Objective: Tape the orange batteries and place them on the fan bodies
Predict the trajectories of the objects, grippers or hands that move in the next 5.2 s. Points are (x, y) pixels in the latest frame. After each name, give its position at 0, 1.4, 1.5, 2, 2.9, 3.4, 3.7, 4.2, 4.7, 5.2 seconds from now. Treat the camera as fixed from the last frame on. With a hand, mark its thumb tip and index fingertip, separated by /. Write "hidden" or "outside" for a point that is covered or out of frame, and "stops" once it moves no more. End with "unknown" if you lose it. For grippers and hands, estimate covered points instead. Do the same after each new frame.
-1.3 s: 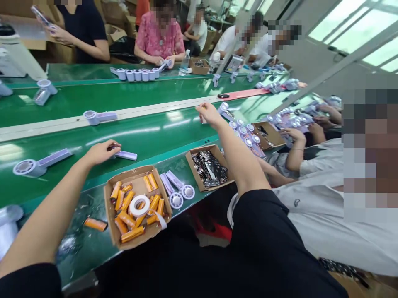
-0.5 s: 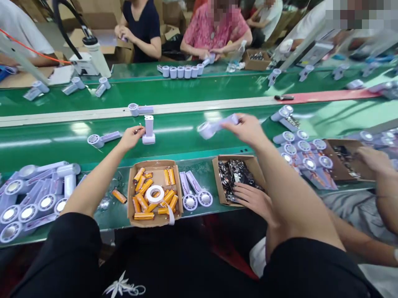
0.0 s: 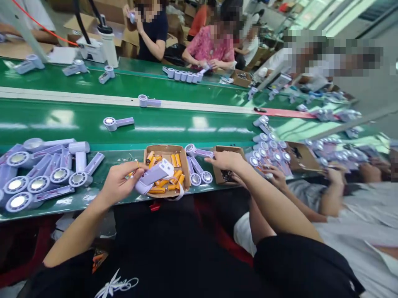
lavender fan body: (154, 175) (184, 209) (184, 211) (189, 208) (186, 211) (188, 214) (189, 214) (120, 98) (128, 99) (125, 99)
lavender fan body: (198, 152) (205, 163) stops
lavender fan body: (118, 123) (118, 123) (118, 123) (118, 123) (118, 123) (118, 123) (118, 123) (118, 123) (118, 123) (160, 125)
orange battery: hidden hidden hidden hidden hidden hidden hidden hidden (209, 152) (201, 149)
left hand: (145, 169)/(148, 172) (155, 197)/(160, 198) (153, 199)/(159, 199) (168, 208)/(171, 211) (170, 204)/(171, 209) (170, 212)/(169, 215) (173, 222)/(173, 211) (115, 107)/(115, 100) (130, 106)/(130, 99) (154, 135)/(155, 134)
right hand: (204, 159)/(212, 158) (191, 227)/(185, 207) (197, 235)/(188, 214) (189, 226)/(185, 209) (194, 235)/(186, 214) (207, 238)/(192, 224) (204, 235)/(192, 220) (208, 176)/(207, 178) (225, 168)/(216, 171) (200, 165)/(202, 158)

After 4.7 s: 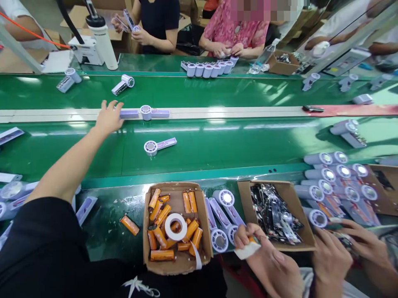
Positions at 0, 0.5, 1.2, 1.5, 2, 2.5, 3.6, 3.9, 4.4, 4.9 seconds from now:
lavender fan body: (159, 147) (164, 159) (167, 160) (169, 162) (173, 161) (198, 221) stops
white tape roll: (175, 227) (175, 227) (175, 227) (175, 227) (175, 227) (172, 226) (158, 252) (158, 260) (160, 258) (173, 255)
orange battery: (250, 245) outside (177, 156) (174, 161) (178, 160) (199, 184) stops
orange battery: hidden hidden hidden hidden hidden hidden (194, 218) (202, 293) outside (212, 287)
left hand: (129, 122)/(129, 112) (159, 159)/(161, 156) (168, 148)/(169, 147) (170, 148)/(171, 147) (173, 145)/(173, 142) (168, 237)/(166, 230) (152, 269)/(159, 261) (152, 274)/(162, 271) (151, 274)/(166, 274) (169, 265)/(184, 258)
right hand: (271, 246)/(251, 234) (226, 241)/(229, 224) (175, 154)/(173, 147) (175, 159)/(173, 154) (178, 157)/(178, 154) (190, 255)/(194, 255) (187, 204)/(182, 195) (205, 254)/(204, 226) outside/(190, 270) (227, 260)/(218, 228)

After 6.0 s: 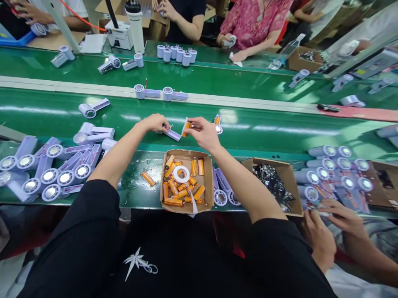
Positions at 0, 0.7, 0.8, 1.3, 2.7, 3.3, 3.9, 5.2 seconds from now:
lavender fan body: (170, 132) (173, 132) (180, 135) (207, 132) stops
lavender fan body: (96, 130) (96, 130) (96, 130) (96, 130) (96, 130) (136, 128) hidden (173, 131)
white tape roll: (181, 174) (181, 174) (181, 174) (170, 172) (189, 192) (192, 187) stops
orange battery: (186, 128) (175, 134) (185, 138) (213, 136) stops
orange battery: hidden hidden hidden hidden (257, 168) (237, 191) (225, 173) (176, 130)
left hand: (166, 131)/(167, 131) (175, 126)/(175, 127) (182, 144)/(181, 141) (166, 181)/(170, 176) (190, 201)/(193, 193) (144, 129)/(141, 128) unknown
right hand: (183, 131)/(186, 121) (175, 140)/(175, 134) (182, 154)/(187, 150) (183, 214)/(185, 207) (243, 171)/(246, 156) (233, 191)/(239, 179) (220, 178)/(230, 165) (176, 134)/(174, 127)

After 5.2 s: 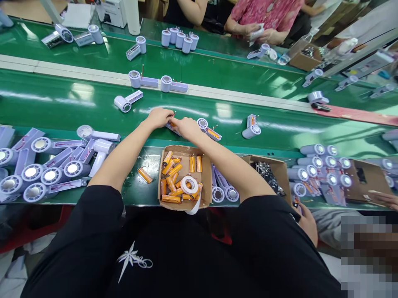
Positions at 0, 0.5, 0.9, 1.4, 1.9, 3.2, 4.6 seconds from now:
lavender fan body: (172, 126) (174, 125) (179, 127) (183, 127) hidden (198, 128) (209, 130)
orange battery: (173, 125) (176, 126) (183, 129) (185, 129) (190, 128) (204, 131) (219, 130)
left hand: (170, 119)/(172, 121) (175, 118)/(176, 120) (178, 118)/(179, 120) (183, 120)/(183, 121) unknown
right hand: (173, 129)/(171, 121) (174, 128)/(173, 126) (185, 122)/(180, 123) (182, 130)/(180, 130) (195, 129)/(194, 129) (206, 119)/(202, 124) (217, 131)/(213, 126)

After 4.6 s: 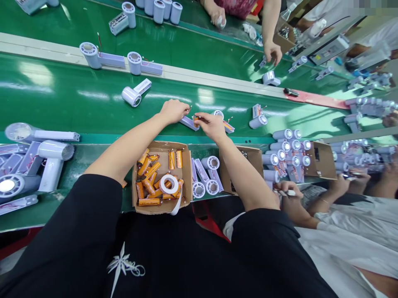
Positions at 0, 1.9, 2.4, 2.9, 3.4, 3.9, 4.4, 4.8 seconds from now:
lavender fan body: (186, 121) (242, 118) stops
white tape roll: (169, 184) (169, 184) (169, 184) (152, 206) (58, 241) (94, 243) (142, 234) (170, 208)
orange battery: (198, 120) (248, 123) stops
orange battery: (124, 183) (124, 183) (124, 183) (124, 183) (115, 186) (134, 202) (149, 206) (235, 162)
left hand: (186, 113)/(186, 114) (105, 187)/(110, 181) (144, 200)/(146, 191) (148, 209)/(156, 203) (72, 240)/(80, 230) (90, 244)/(110, 232) (132, 229)/(143, 221) (164, 214)/(169, 208)

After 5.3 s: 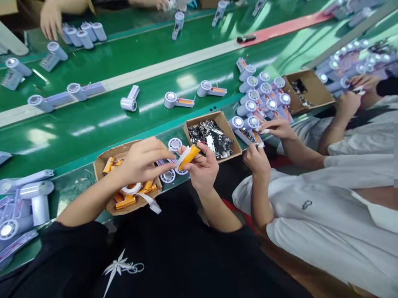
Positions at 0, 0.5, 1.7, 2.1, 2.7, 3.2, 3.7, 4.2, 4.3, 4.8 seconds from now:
orange battery: (189, 156) (180, 166) (175, 172) (173, 181) (171, 174) (161, 176) (163, 176) (164, 182) (163, 181) (176, 167)
left hand: (176, 161)/(175, 157) (174, 178)/(169, 178) (167, 181)/(163, 187) (163, 190)/(160, 198) (162, 194)/(162, 192) (155, 192)/(149, 196) (153, 190)/(151, 192) (152, 194)/(145, 204) (153, 193)/(144, 204) (150, 239)/(141, 240)
right hand: (183, 165)/(191, 145) (171, 179)/(180, 158) (168, 185)/(178, 165) (164, 196)/(175, 179) (161, 191)/(172, 161) (152, 192)/(159, 165) (154, 190)/(165, 163) (154, 198)/(161, 178) (152, 196)/(156, 181) (167, 188)/(170, 167)

